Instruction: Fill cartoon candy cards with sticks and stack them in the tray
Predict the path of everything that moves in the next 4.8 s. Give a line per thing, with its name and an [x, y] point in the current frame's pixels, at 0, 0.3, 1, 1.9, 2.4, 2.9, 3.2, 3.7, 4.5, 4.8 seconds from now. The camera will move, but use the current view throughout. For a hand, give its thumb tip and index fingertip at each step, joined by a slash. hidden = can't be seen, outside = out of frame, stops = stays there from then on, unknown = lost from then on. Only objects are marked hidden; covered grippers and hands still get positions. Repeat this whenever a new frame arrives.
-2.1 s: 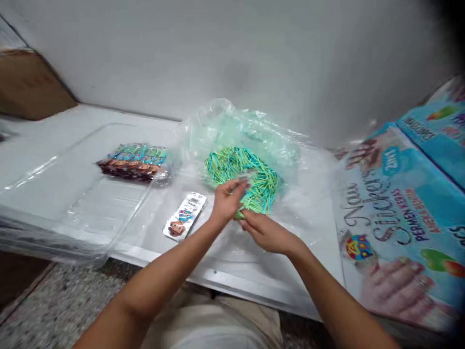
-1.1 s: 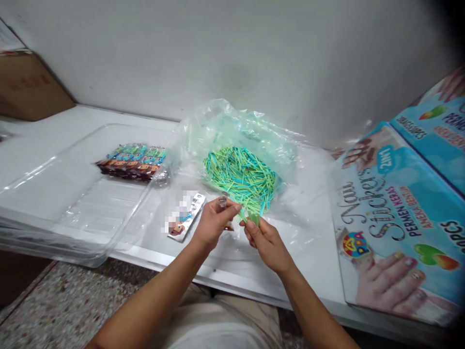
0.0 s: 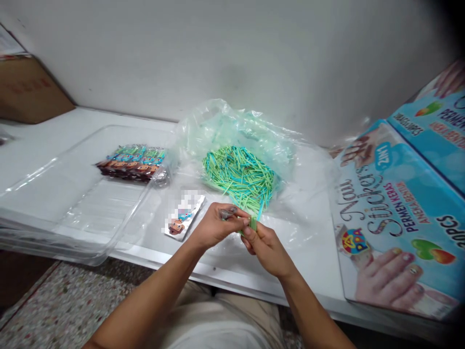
cartoon candy card pouch: [227, 214] [227, 215] [225, 214] [226, 218] [227, 215] [221, 203] [224, 212] [224, 214] [211, 212] [206, 211]
bunch of green sticks: [251, 224] [251, 225] [247, 228] [247, 230] [248, 231] [237, 232] [254, 213] [245, 210] [223, 220] [205, 199]
left hand: [253, 223]/[251, 222] [253, 225]/[248, 223] [245, 224]/[241, 226] [244, 228]/[249, 223] [250, 229]/[245, 220] [237, 203]/[231, 195] [234, 211]/[234, 217] [234, 214]/[231, 217] unknown
right hand: [245, 227]/[245, 241] [243, 229]/[246, 243] [241, 232]/[242, 244] [241, 234]/[243, 249] [243, 231]/[244, 246] [234, 237]/[240, 249] [251, 220]/[257, 232] [249, 221]/[257, 228] [203, 217]/[197, 184] [211, 213]/[213, 213]

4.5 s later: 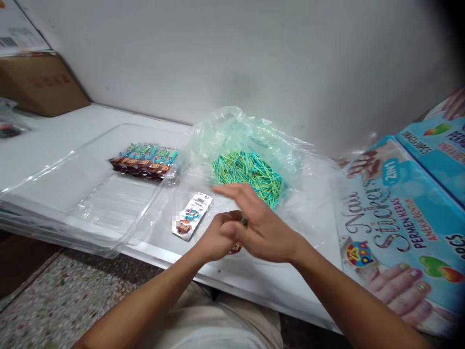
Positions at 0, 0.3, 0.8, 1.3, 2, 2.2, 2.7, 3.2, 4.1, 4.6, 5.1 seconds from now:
cartoon candy card pouch: [225, 214] [221, 213] [126, 141] [130, 157] [137, 159] [134, 159] hidden hidden hidden hidden hidden
bunch of green sticks: [243, 222] [221, 202] [129, 133] hidden hidden hidden hidden hidden hidden hidden hidden
right hand: [225, 218]/[218, 187] [226, 215]/[227, 215] [236, 216]/[233, 208] [247, 228]/[243, 224] [223, 224]/[220, 218] [219, 207]/[219, 205] [207, 199]/[211, 200] [220, 199]/[218, 199] [265, 215]/[263, 214] [262, 213]/[259, 209] [268, 207]/[264, 207]

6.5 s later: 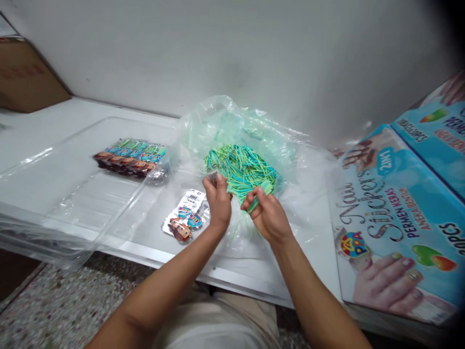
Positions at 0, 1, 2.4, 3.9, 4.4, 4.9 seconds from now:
cartoon candy card pouch: [214, 186] [230, 220] [231, 217] [226, 217] stops
bunch of green sticks: [254, 204] [251, 217] [250, 230] [247, 226] [249, 209] [247, 212]
left hand: [224, 176]/[225, 180] [240, 213]/[236, 216] [252, 226]/[253, 223] [236, 203]/[235, 209] [236, 216]/[235, 217] [235, 217]/[234, 217]
right hand: [249, 191]/[244, 202] [243, 219]/[242, 232] [241, 231]/[245, 248] [243, 232]/[250, 243] [249, 220]/[259, 225] [249, 224]/[257, 230]

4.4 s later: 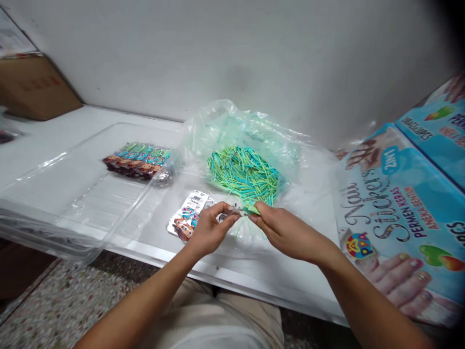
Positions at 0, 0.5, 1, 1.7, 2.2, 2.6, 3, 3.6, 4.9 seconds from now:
cartoon candy card pouch: [228, 214] [229, 215] [229, 216] [230, 227] [220, 210] [216, 199] [120, 142] [123, 159] hidden
bunch of green sticks: [251, 208] [249, 211] [246, 213] [231, 206] [218, 199] [215, 186] [122, 132] hidden hidden
cartoon candy card pouch: [193, 225] [193, 225] [193, 225] [193, 225] [193, 225] [193, 225] [193, 225] [193, 225] [201, 250]
left hand: [238, 215]/[237, 216] [237, 216]/[236, 216] [236, 219]/[237, 217] [243, 219]/[243, 218] [222, 197]/[220, 197] [214, 199]/[214, 196] [124, 139]/[114, 130] [133, 152]/[127, 142] [217, 229]/[220, 232]
right hand: [251, 219]/[260, 224] [250, 223]/[259, 228] [248, 222]/[249, 222] [220, 218]/[222, 186] [224, 214]/[224, 214] [215, 209]/[215, 204] [230, 206]/[230, 196] [236, 215]/[234, 213] [216, 209]/[211, 212]

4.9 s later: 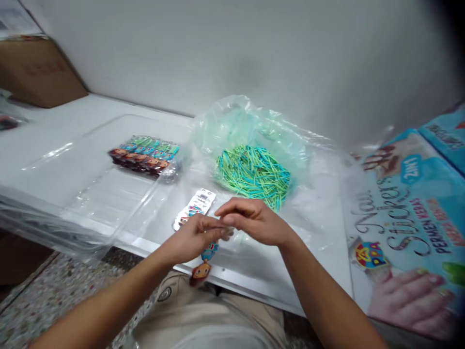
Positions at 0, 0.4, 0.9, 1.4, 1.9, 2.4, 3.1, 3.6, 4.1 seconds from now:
cartoon candy card pouch: [209, 251] [219, 254] [219, 257] [215, 257] [245, 201] [259, 202] [237, 194] [239, 219] [242, 220]
bunch of green and blue sticks: hidden [282, 237] [261, 208] [259, 207] [262, 213] [271, 220] [263, 225] [269, 219] [269, 224]
left hand: [230, 233]/[232, 235] [234, 240]/[230, 243] [235, 240]/[234, 243] [234, 237]/[231, 242] [254, 180]/[253, 184] [269, 183]/[267, 187] [251, 180]/[247, 183] [259, 204]/[251, 198] [261, 218]/[260, 217]
right hand: [230, 212]/[224, 214] [288, 232]/[283, 236] [258, 206]/[266, 206] [261, 211]/[262, 212] [262, 221]/[267, 224] [267, 208]/[265, 218] [260, 229]/[258, 236] [266, 223]/[258, 230] [265, 228]/[265, 240]

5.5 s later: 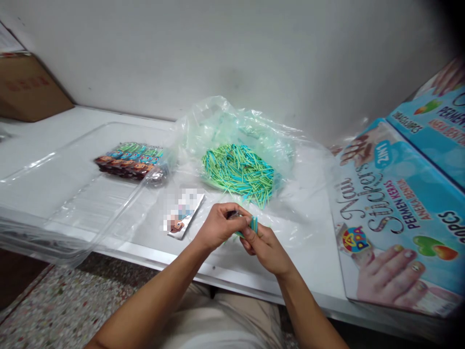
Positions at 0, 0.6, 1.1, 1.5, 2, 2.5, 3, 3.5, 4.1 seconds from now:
cartoon candy card pouch: [233, 217] [233, 215] [222, 214] [222, 221] [221, 214] [215, 218] [223, 224] [204, 200] [185, 178]
bunch of green and blue sticks: [252, 225] [251, 226] [248, 222] [247, 223] [244, 210] [237, 218] [223, 205] [205, 187] [184, 166]
left hand: [251, 221]/[251, 221] [252, 224]/[245, 223] [237, 202]/[229, 192] [233, 203]/[233, 204] [235, 213]/[230, 219] [230, 221]/[236, 220] [235, 219]/[241, 215] [205, 188]/[210, 194] [180, 176]/[172, 163]
right hand: [244, 226]/[247, 242] [242, 228]/[245, 243] [242, 227]/[244, 242] [242, 230]/[247, 241] [245, 220]/[252, 224] [244, 227]/[240, 215] [200, 220]/[199, 184] [204, 205]/[204, 207] [189, 191]/[186, 183]

